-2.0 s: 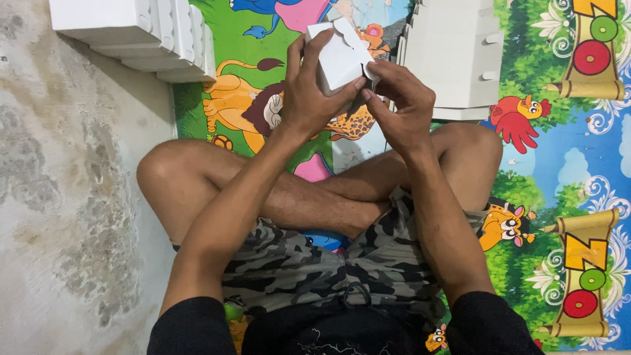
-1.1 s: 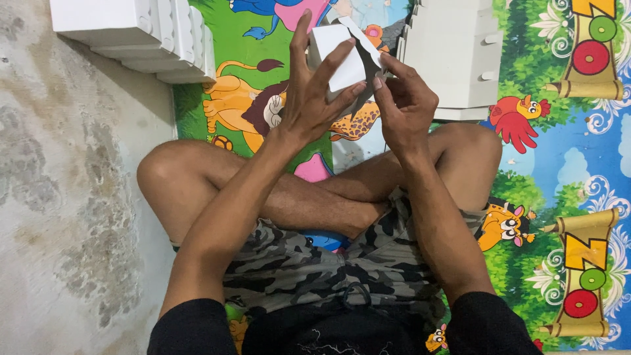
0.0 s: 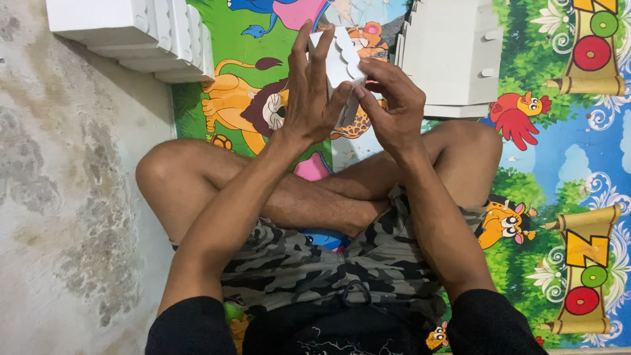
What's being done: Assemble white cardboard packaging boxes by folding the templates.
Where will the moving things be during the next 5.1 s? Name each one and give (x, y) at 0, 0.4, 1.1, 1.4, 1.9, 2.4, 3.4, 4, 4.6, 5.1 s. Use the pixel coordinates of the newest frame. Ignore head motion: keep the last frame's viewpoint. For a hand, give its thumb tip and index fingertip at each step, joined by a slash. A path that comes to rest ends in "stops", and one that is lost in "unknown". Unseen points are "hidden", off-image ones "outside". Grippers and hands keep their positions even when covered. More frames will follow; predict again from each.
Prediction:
white folded cardboard box: (338, 65) (335, 62) (344, 62) (347, 56) (352, 67) (371, 61) (362, 73) (355, 74) (352, 68) (353, 59)
left hand: (349, 83)/(332, 30) (354, 80)/(321, 26) (326, 53)/(323, 40) (339, 58)/(305, 19) (315, 75)/(306, 19) (327, 75)/(325, 20) (335, 80)/(311, 36) (320, 69)/(312, 32) (320, 72)/(305, 29) (319, 62)/(308, 23)
right hand: (358, 86)/(361, 66) (342, 101)/(351, 68) (355, 87)/(336, 82) (385, 71)/(416, 27) (376, 94)/(407, 47) (404, 75)/(414, 42) (394, 76)/(405, 38) (389, 82)/(403, 43) (386, 77)/(373, 56) (389, 78)/(399, 33)

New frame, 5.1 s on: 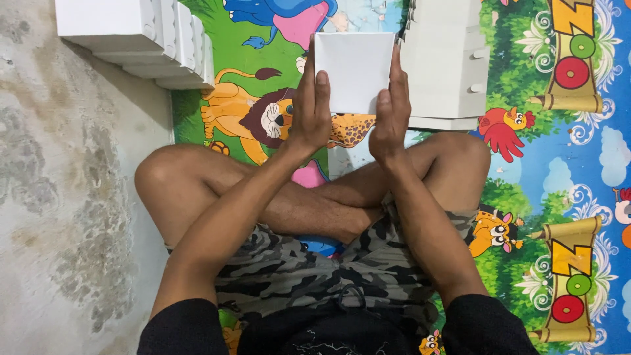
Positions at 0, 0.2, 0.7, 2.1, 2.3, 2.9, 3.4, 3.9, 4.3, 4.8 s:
white folded cardboard box: (354, 72) (358, 73) (367, 64) (369, 65) (366, 70) (377, 76) (358, 86) (346, 86) (372, 81) (349, 67)
left hand: (322, 74)/(312, 37) (329, 76)/(318, 38) (366, 110)/(352, 53) (339, 82)/(327, 44) (338, 81)/(329, 42) (346, 87)/(342, 51) (329, 81)/(316, 43) (315, 72)/(299, 38) (350, 89)/(337, 50) (326, 66)/(325, 49)
right hand: (388, 90)/(398, 49) (391, 87)/(385, 58) (388, 87)/(420, 45) (392, 82)/(420, 51) (391, 87)/(406, 55) (406, 79)/(419, 48) (389, 88)/(399, 55) (372, 91)/(384, 57) (403, 78)/(387, 95) (364, 98)/(389, 52)

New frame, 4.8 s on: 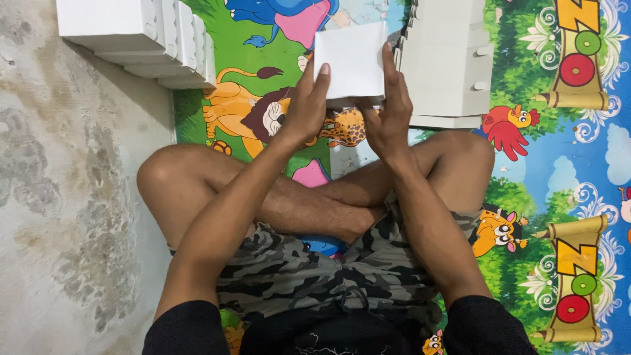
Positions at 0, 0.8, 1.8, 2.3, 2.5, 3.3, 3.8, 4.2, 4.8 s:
white folded cardboard box: (350, 65) (348, 76) (362, 102) (363, 106) (370, 100) (376, 58) (168, 6) (97, 18) (101, 17)
left hand: (327, 65)/(325, 47) (315, 64)/(305, 26) (340, 81)/(346, 69) (342, 83)/(346, 78) (352, 87)/(346, 44) (361, 89)/(343, 42) outside outside (144, 9)/(106, 1)
right hand: (365, 97)/(390, 50) (374, 84)/(386, 49) (387, 83)/(383, 71) (384, 87)/(379, 78) (387, 85)/(390, 73) (401, 74)/(405, 42) (388, 74)/(385, 50) (384, 77)/(383, 53) (379, 79)/(379, 54)

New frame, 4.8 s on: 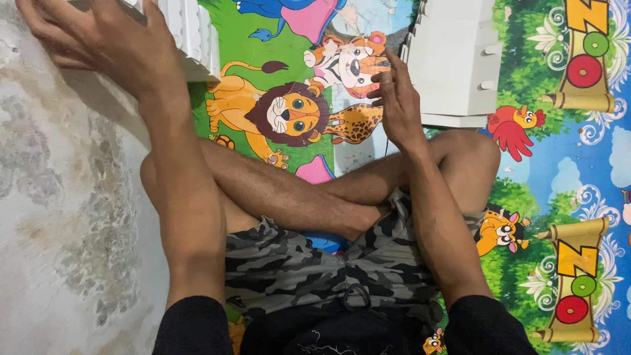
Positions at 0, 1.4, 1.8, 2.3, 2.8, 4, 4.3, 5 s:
white folded cardboard box: (104, 5) (78, 20) stops
white cardboard box template: (455, 56) (456, 57) (462, 53) (477, 51) (453, 57) (456, 54) (454, 47) (340, 66)
left hand: outside (297, 121)/(294, 100) (301, 115)/(305, 95) (306, 114)/(307, 94) (306, 115)/(307, 96) (300, 117)/(304, 98) (313, 108)/(313, 86) (315, 67)/(319, 61)
right hand: (387, 75)/(387, 49) (417, 84)/(421, 80) (453, 76)/(444, 76) (491, 64)/(483, 67) (420, 73)/(421, 66) (453, 78)/(446, 54) (449, 71)/(445, 50) (338, 107)/(345, 92)

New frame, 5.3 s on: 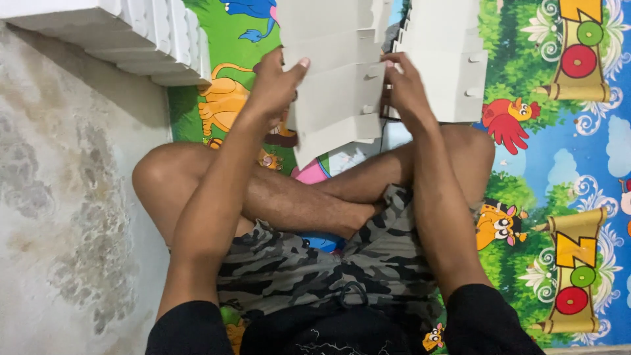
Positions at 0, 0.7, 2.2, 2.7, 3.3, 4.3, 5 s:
white cardboard box template: (333, 61) (313, 55) (288, 45) (292, 48) (298, 54) (340, 70) (346, 102)
left hand: (305, 60)/(307, 59) (274, 44)/(252, 29) (243, 18)/(254, 8) (249, 19)/(256, 25) (264, 26)/(271, 21) (312, 62)/(320, 55) (328, 65)/(341, 39)
right hand: (390, 63)/(379, 64) (363, 88)/(369, 80) (388, 90)/(396, 64) (414, 111)/(393, 80) (393, 69)/(416, 56) (408, 50)/(392, 31) (397, 67)/(397, 48)

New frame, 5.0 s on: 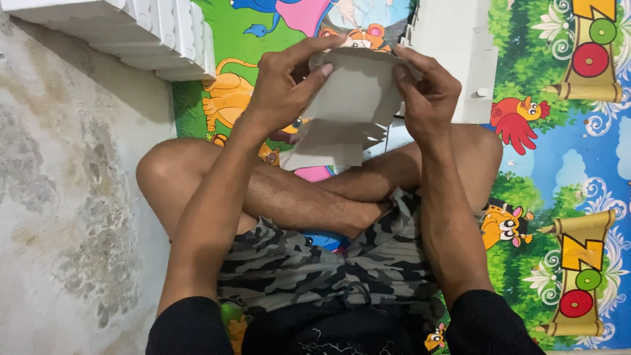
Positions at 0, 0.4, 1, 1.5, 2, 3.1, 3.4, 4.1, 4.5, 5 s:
white cardboard box template: (347, 104) (338, 107) (335, 111) (328, 110) (332, 118) (335, 121) (344, 113) (339, 111) (369, 78) (343, 100)
left hand: (329, 67)/(342, 41) (320, 61)/(333, 51) (302, 65)/(324, 62) (325, 63)/(324, 43) (348, 82)/(348, 79) (345, 74)/(343, 69) (336, 64)/(343, 42) (322, 59)/(325, 45) (375, 99)/(373, 92) (349, 74)/(343, 78)
right hand: (399, 68)/(399, 49) (394, 81)/(387, 68) (389, 86)/(380, 76) (380, 93)/(368, 77) (366, 85)/(372, 79) (373, 81)/(370, 72) (405, 67)/(401, 60) (381, 80)/(390, 62) (411, 71)/(408, 54) (373, 80)/(368, 84)

